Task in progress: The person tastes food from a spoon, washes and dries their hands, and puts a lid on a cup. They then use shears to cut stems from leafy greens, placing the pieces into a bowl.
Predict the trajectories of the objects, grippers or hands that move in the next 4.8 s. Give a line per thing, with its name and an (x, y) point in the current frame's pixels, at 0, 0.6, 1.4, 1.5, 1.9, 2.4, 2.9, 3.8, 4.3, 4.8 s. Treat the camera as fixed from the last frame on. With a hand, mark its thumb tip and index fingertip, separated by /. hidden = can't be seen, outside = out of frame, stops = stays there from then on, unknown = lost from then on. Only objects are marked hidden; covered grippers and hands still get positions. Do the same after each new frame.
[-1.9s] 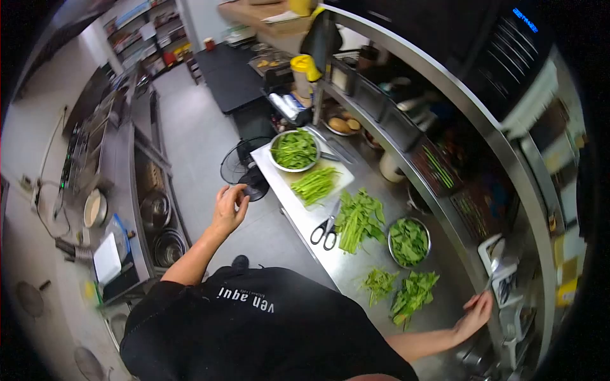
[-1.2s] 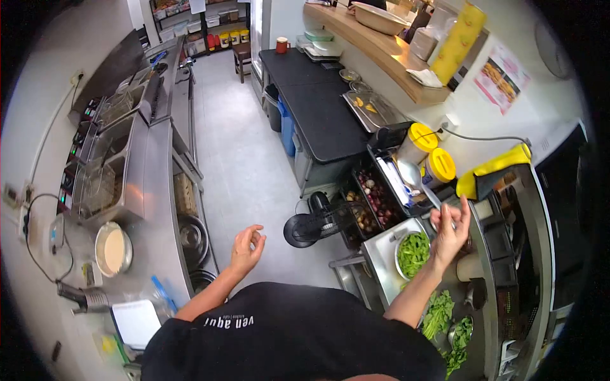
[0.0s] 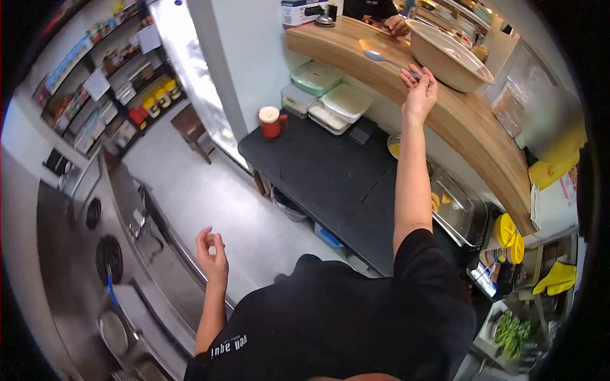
metal spoon: (391, 63) (371, 35) (374, 43) (374, 43) (362, 47) (338, 67) (334, 71) (327, 77) (332, 87) (333, 89)
piece of cooked meat: hidden (362, 31) (357, 34) (356, 34) (343, 35) (320, 50) (322, 71) (311, 65) (319, 76) (322, 77)
left hand: (217, 234)/(211, 227) (276, 45)/(273, 37) (330, 19)/(328, 11) (330, 19)/(328, 12) (330, 20)/(327, 13) (317, 61)/(319, 57) (314, 75)/(319, 68) (312, 75)/(312, 71) (314, 74)/(316, 71) (320, 73)/(321, 72)
right hand: (427, 73)/(422, 67) (398, 42)/(398, 39) (398, 44)/(399, 42) (397, 44)/(398, 42) (383, 47)/(387, 47) (355, 69)/(361, 66) unknown

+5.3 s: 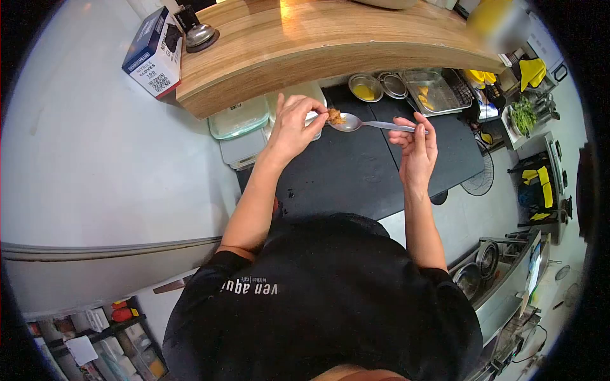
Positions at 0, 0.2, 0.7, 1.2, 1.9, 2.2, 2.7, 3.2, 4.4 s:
metal spoon: (375, 124) (376, 122) (379, 127) (415, 123) (442, 109) (443, 103) (439, 100) (449, 104) (439, 93)
piece of cooked meat: (335, 116) (335, 115) (343, 120) (390, 116) (418, 99) (420, 93) (413, 92) (427, 93) (414, 83)
small bit of cooked meat: hidden hidden hidden hidden (424, 131) (447, 108) hidden hidden hidden
left hand: (327, 115)/(321, 110) (325, 115)/(320, 111) (335, 117)/(330, 114) (383, 124)/(380, 121) (417, 129)/(415, 128) (444, 116)/(443, 111) (574, 245)/(572, 243) outside (326, 4)/(317, 7)
right hand: (425, 124)/(415, 111) (425, 123)/(416, 111) (428, 130)/(419, 119) (456, 132)/(448, 123) (476, 114)/(468, 106) (477, 109)/(470, 102) (472, 105)/(463, 97) (482, 113)/(475, 105) (471, 99)/(463, 92)

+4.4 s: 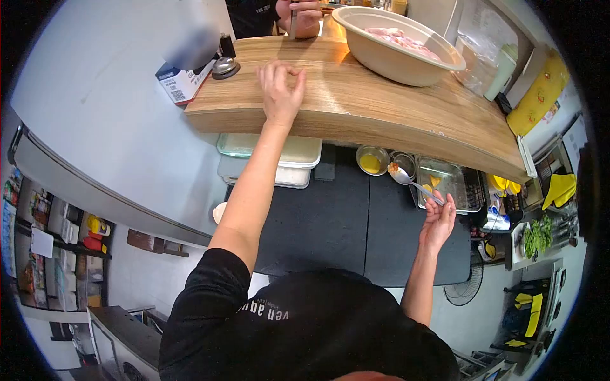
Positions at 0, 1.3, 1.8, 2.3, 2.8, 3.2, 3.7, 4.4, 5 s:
metal spoon: (417, 185) (413, 196) (410, 184) (401, 178) (406, 185) (408, 187) (409, 192) (441, 238) (411, 272)
piece of cooked meat: (393, 168) (391, 173) (385, 164) (375, 160) (379, 165) (382, 166) (385, 172) (421, 215) (387, 248)
left hand: (305, 70)/(293, 72) (314, 79)/(304, 72) (293, 68)/(283, 65) (294, 69)/(285, 65) (297, 70)/(288, 66) (294, 71)/(287, 67) (293, 69)/(285, 65) (338, 176)/(327, 173) (275, 259)/(268, 248)
right hand: (451, 201)/(448, 191) (447, 217)/(444, 207) (444, 203)/(442, 193) (439, 195)/(437, 185) (442, 204)/(440, 193) (444, 208)/(442, 197) (445, 213)/(443, 201) (471, 259)/(470, 248) (446, 299)/(447, 283)

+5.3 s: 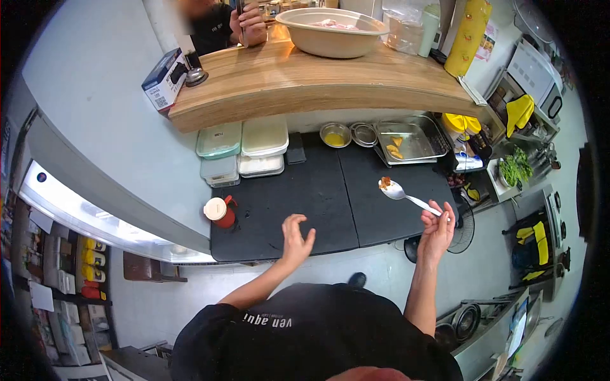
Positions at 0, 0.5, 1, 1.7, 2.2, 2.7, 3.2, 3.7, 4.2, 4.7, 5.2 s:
metal spoon: (413, 199) (457, 192) (462, 185) (501, 231) (528, 276) (541, 281) (540, 313) (522, 323) (528, 319) stops
piece of cooked meat: (385, 182) (453, 179) (466, 173) (506, 203) (541, 252) (552, 258) (569, 272) hidden hidden hidden hidden
left hand: (312, 229)/(304, 217) (410, 205)/(407, 193) (461, 179)/(460, 167) (503, 204)/(507, 199) (540, 253)/(543, 250) (551, 257)/(553, 257) (568, 270)/(569, 271) unknown
right hand: (448, 210)/(445, 200) (498, 198)/(493, 190) (502, 183)/(497, 178) (531, 227)/(529, 223) (549, 279)/(548, 276) (557, 281)/(556, 280) (550, 312)/(548, 313) (530, 322)/(528, 327) (540, 293)/(537, 296) (539, 292)/(537, 293) (540, 312)/(538, 314)

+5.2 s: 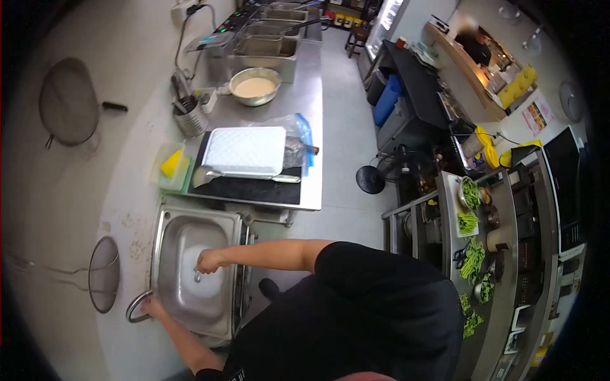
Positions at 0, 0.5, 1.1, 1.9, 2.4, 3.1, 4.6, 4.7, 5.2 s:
white hand towel: (493, 99) (493, 99) (493, 99) (493, 99) (493, 99) (493, 99) (458, 48) (440, 37) (441, 39)
left hand: (148, 293)/(144, 296) (167, 293)/(156, 289) (169, 271)/(171, 264) (161, 293)/(158, 293) (150, 303)/(147, 302) (361, 141)/(360, 126) (436, 35)/(436, 38) (438, 31)/(440, 35) (446, 34)/(450, 37)
right hand: (202, 269)/(200, 269) (158, 283)/(160, 287) (173, 279)/(174, 277) (169, 301)/(174, 295) (218, 241)/(219, 238) (409, 115)/(404, 114) (459, 47)/(458, 48) (443, 37)/(442, 37) (445, 37)/(448, 41)

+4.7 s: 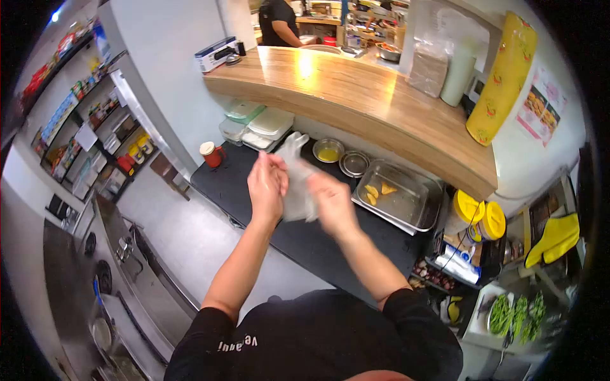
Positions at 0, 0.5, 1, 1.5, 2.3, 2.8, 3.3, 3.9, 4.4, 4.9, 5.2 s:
white hand towel: (297, 179) (291, 162) (323, 160) (445, 127) (385, 107) (385, 107) (385, 107) (385, 107) (385, 107) (385, 107) hidden
red mug: (213, 157) (213, 157) (213, 157) (213, 157) (210, 157) (201, 166) (191, 147) (156, 121) (148, 104) (153, 99) (151, 96)
cream mug lid: (207, 148) (207, 148) (207, 148) (207, 148) (207, 148) (195, 157) (170, 120) (140, 97) (147, 105) stops
left hand: (262, 151)/(279, 154) (296, 134)/(309, 118) (334, 170)/(331, 145) (189, 220)/(180, 204) (157, 180)/(154, 172) (183, 166)/(190, 145) (170, 132)/(177, 120) (130, 102)/(143, 88) (141, 104)/(150, 95) (144, 107)/(150, 98) (141, 109)/(147, 99)
right hand: (308, 177)/(300, 166) (302, 147)/(310, 136) (331, 130)/(313, 137) (433, 98)/(448, 84) (208, 157)/(214, 145) (196, 162)/(205, 166) (178, 141)/(189, 143) (140, 114)/(151, 108) (141, 94)/(137, 90) (133, 97)/(132, 87) (132, 96)/(131, 86)

